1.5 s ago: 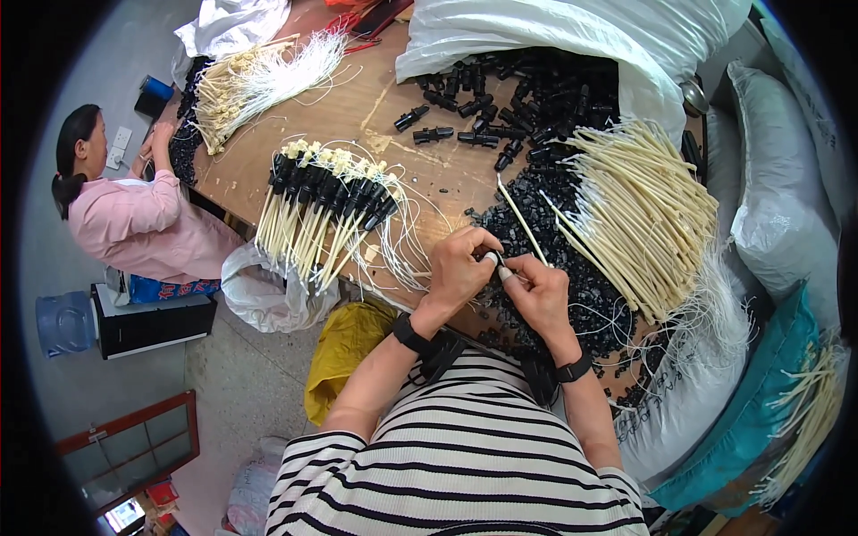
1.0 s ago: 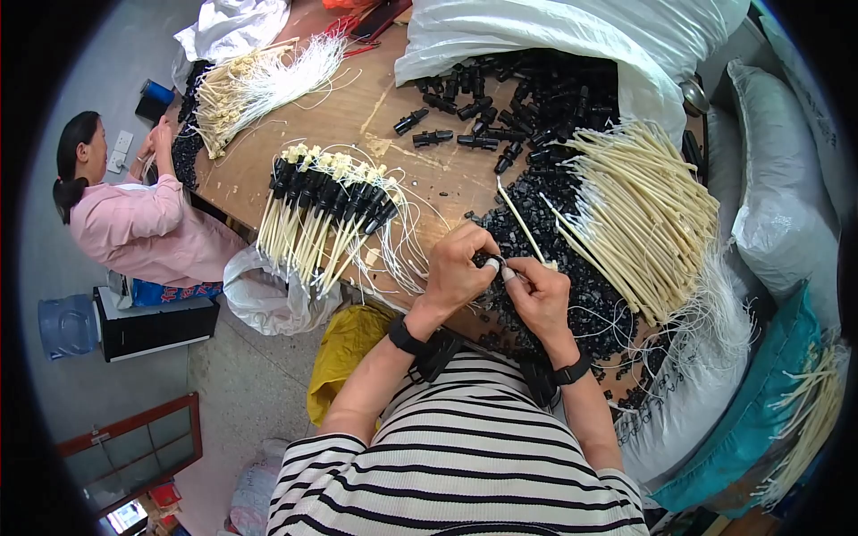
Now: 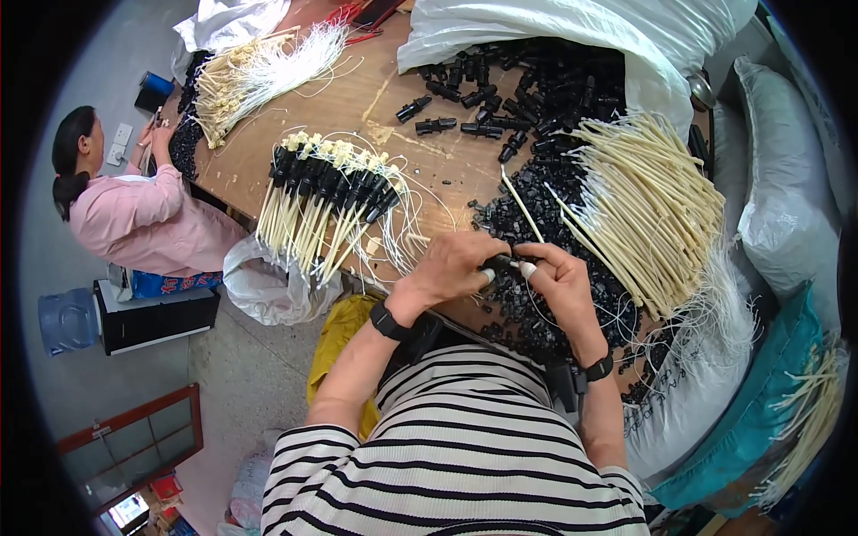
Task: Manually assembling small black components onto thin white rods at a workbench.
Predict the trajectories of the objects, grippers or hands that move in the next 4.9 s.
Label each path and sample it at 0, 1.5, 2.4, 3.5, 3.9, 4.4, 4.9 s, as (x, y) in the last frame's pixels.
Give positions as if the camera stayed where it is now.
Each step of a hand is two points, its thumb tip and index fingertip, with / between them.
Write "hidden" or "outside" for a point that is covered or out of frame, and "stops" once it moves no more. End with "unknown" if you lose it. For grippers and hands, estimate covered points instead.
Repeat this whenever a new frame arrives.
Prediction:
cream rod with white string: (469, 252) (358, 234) (358, 234) hidden hidden hidden hidden
cream rod with white string: (524, 210) (545, 207) (433, 231) (457, 254) (464, 256) (483, 272) (469, 256)
black plastic tube fitting: (495, 261) (383, 210) stops
black plastic tube fitting: (481, 130) (485, 168) (448, 223) (479, 252) (482, 255) (518, 271) (499, 247)
left hand: (488, 268)/(505, 248) (478, 174)/(484, 160) (466, 232)/(474, 220) (481, 261)/(502, 238) (487, 260)/(500, 250) (461, 206)/(473, 195) (511, 251)/(517, 233)
right hand: (520, 272)/(512, 257) (564, 250)/(567, 243) (584, 264)/(590, 274) (515, 260)/(515, 251) (511, 266)/(509, 256) (526, 261)/(522, 257) (520, 252)/(512, 254)

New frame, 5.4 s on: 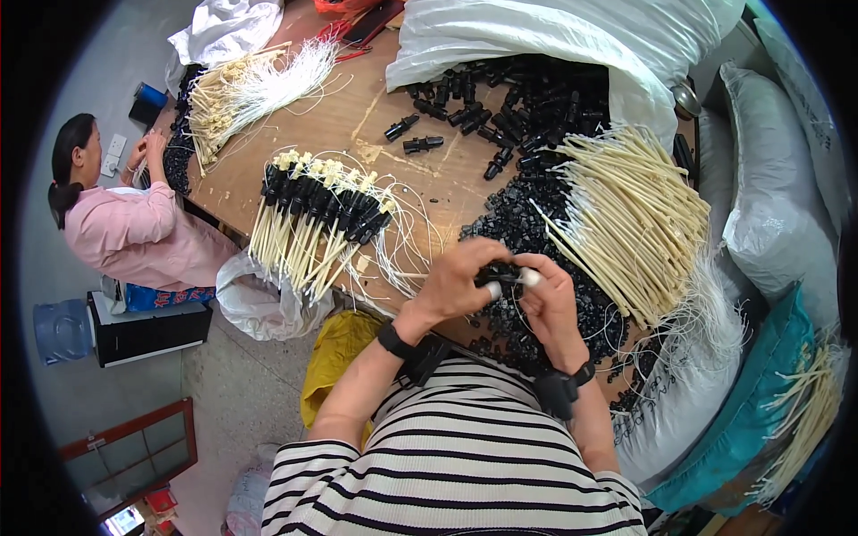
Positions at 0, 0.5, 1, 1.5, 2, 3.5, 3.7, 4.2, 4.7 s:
cream rod with white string: (456, 276) (430, 279) (344, 243) (345, 249) (345, 249) (345, 249) hidden hidden hidden
cream rod with white string: hidden hidden (557, 244) (561, 244) (527, 238) (485, 250) (469, 256) (480, 259) (472, 267)
black plastic tube fitting: (496, 272) (477, 280) (384, 231) (371, 227) stops
black plastic tube fitting: (499, 162) (499, 162) (499, 162) (496, 165) (474, 204) (476, 256) (466, 258) (478, 260) (475, 268)
left hand: (492, 273)/(501, 252) (488, 284)/(501, 266) (391, 228)/(393, 214) (496, 175)/(500, 159) (466, 213)/(485, 195) (481, 271)/(493, 254) (462, 268)/(480, 244) (474, 275)/(491, 253) (464, 276)/(483, 254)
right hand: (518, 271)/(512, 261) (508, 283)/(514, 273) (485, 240)/(495, 205) (583, 275)/(588, 272) (547, 274)/(547, 260) (506, 284)/(504, 272) (512, 276)/(510, 265) stops

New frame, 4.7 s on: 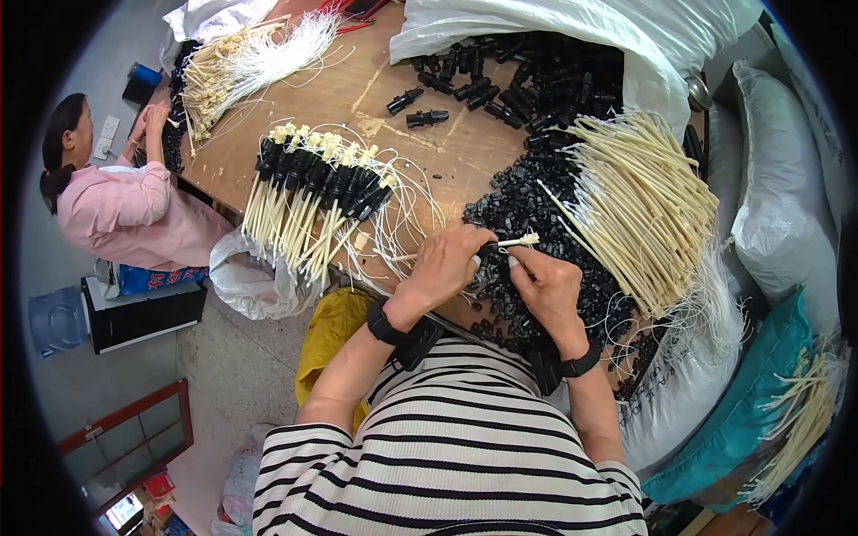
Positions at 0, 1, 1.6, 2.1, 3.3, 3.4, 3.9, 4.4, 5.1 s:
cream rod with white string: (476, 248) (463, 278) (462, 283) (483, 264) (497, 261) (502, 260) (493, 263) (330, 201) (345, 224)
black plastic tube fitting: (479, 249) (503, 275) (500, 280) (508, 267) (495, 258) (499, 258) (496, 261) (369, 184) (373, 198)
left hand: (467, 257)/(488, 235) (423, 219)/(430, 204) (427, 220)/(436, 205) (462, 224)/(469, 217) (497, 253)/(505, 248) (508, 252)/(521, 241) (497, 272)/(511, 256) (371, 192)/(371, 178) (443, 134)/(439, 119)
right hand: (515, 259)/(512, 249) (515, 268)/(511, 264) (513, 271)/(511, 272) (520, 259)/(519, 258) (526, 264)/(538, 263) (534, 262)/(539, 260) (528, 276)/(522, 262) (536, 245)/(535, 229) (597, 259)/(602, 254)

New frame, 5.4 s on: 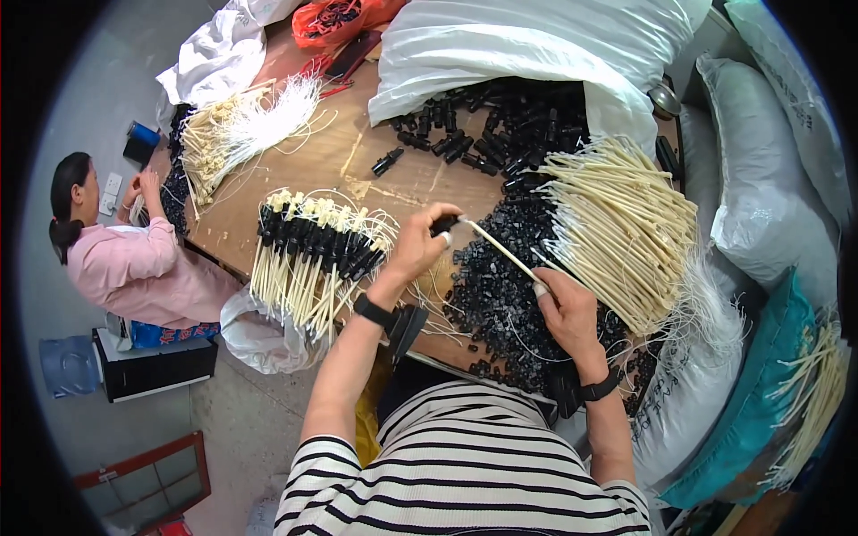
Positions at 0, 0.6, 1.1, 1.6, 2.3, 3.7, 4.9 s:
cream rod with white string: (505, 252) (504, 280) (457, 274) (468, 282) (450, 295) (459, 318) (466, 306)
black plastic tube fitting: (442, 224) (466, 271) (467, 268) (473, 277) (462, 292) (492, 311) (493, 302)
left hand: (446, 232)/(458, 210) (465, 263)/(477, 260) (468, 275)/(472, 270) (481, 291)/(487, 277) (455, 298)/(472, 278) (455, 265)/(459, 255) (493, 305)/(513, 292)
right hand: (543, 288)/(540, 271) (539, 293)/(540, 267) (489, 314)/(495, 303) (507, 304)/(502, 292) (508, 302)/(506, 292) (500, 301)/(498, 298) (505, 291)/(500, 288)

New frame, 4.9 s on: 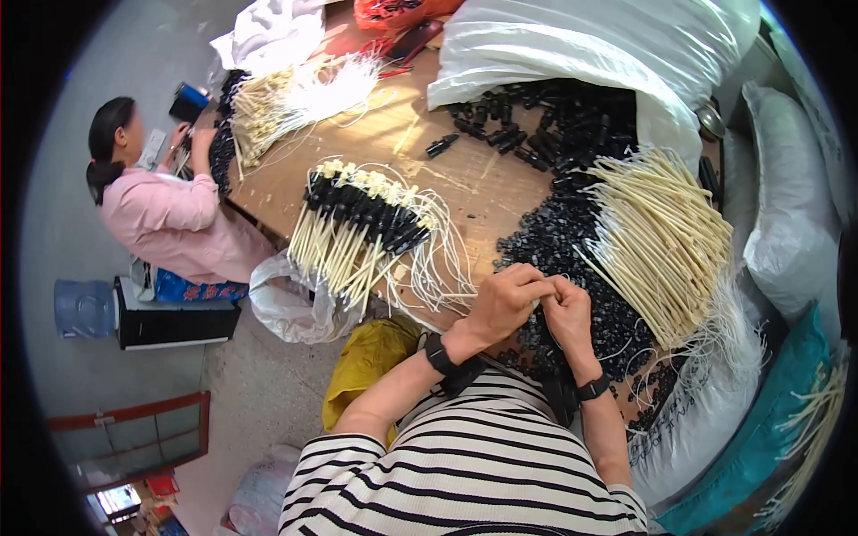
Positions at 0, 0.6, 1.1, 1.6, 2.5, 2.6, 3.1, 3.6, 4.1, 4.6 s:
cream rod with white string: (503, 293) (518, 281) (502, 292) (471, 283) hidden hidden hidden hidden hidden hidden
cream rod with white string: hidden hidden hidden (601, 275) (591, 272) (600, 277) (567, 258) (558, 287) (495, 268) (505, 268)
black plastic tube fitting: (530, 293) (522, 278) (534, 295) (518, 293) (463, 263) (453, 258) (415, 238) stops
black plastic tube fitting: (441, 145) (441, 145) (441, 145) (441, 145) (466, 171) (469, 175) (506, 232) (521, 270) (507, 264) (506, 267)
left hand: (529, 296)/(551, 286) (524, 286)/(534, 277) (526, 302)/(542, 281) (515, 294)/(520, 286) (442, 157)/(449, 142) (463, 170)/(472, 161) (512, 241)/(526, 220) (514, 272)/(540, 258) (506, 278)/(520, 261) (505, 275)/(513, 263)
right hand: (542, 284)/(538, 282) (539, 284)/(540, 278) (558, 295)/(552, 283) (539, 306)/(537, 292) (577, 291)/(582, 275) (621, 306)/(627, 300) (588, 291)/(586, 273) (586, 283)/(594, 276) (573, 288)/(579, 290) (531, 295)/(532, 283)

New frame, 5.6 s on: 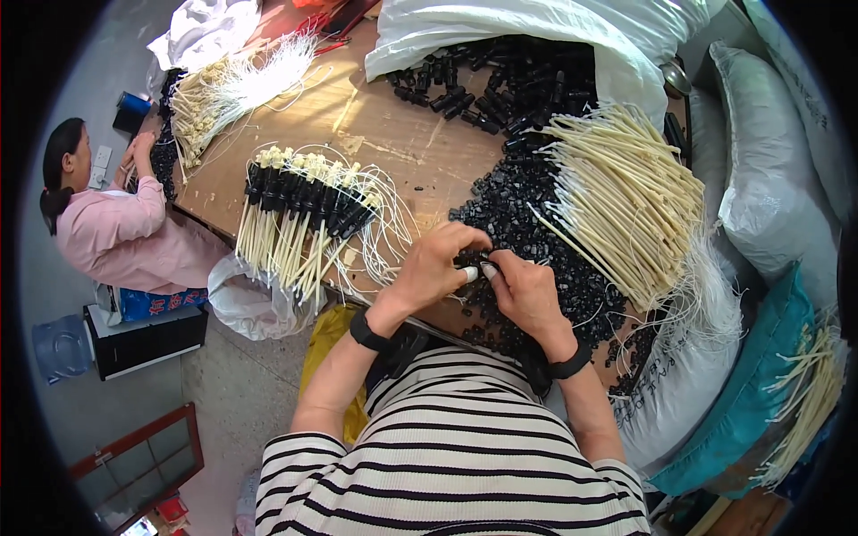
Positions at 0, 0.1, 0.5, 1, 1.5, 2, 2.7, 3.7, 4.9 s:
cream rod with white string: (449, 264) (447, 266) (444, 271) (449, 281) (470, 270) (452, 268) (448, 262) (419, 274) hidden
black plastic tube fitting: (465, 259) (464, 263) (457, 267) (484, 277) (496, 271) (483, 268) (485, 273) (457, 265) (361, 226)
left hand: (468, 269)/(484, 242) (465, 268)/(477, 249) (463, 264)/(469, 254) (437, 211)/(450, 200) (487, 268)/(504, 260) (481, 264)/(495, 256) (480, 268)/(497, 247) (459, 267)/(470, 245) (479, 257)/(497, 228)
right hand: (491, 271)/(488, 259) (490, 270)/(486, 259) (486, 270)/(484, 258) (497, 266)/(494, 263) (494, 254)/(490, 251) (494, 258)/(490, 257) (513, 266)/(504, 259) (481, 272)/(477, 258) (700, 304)/(716, 276)

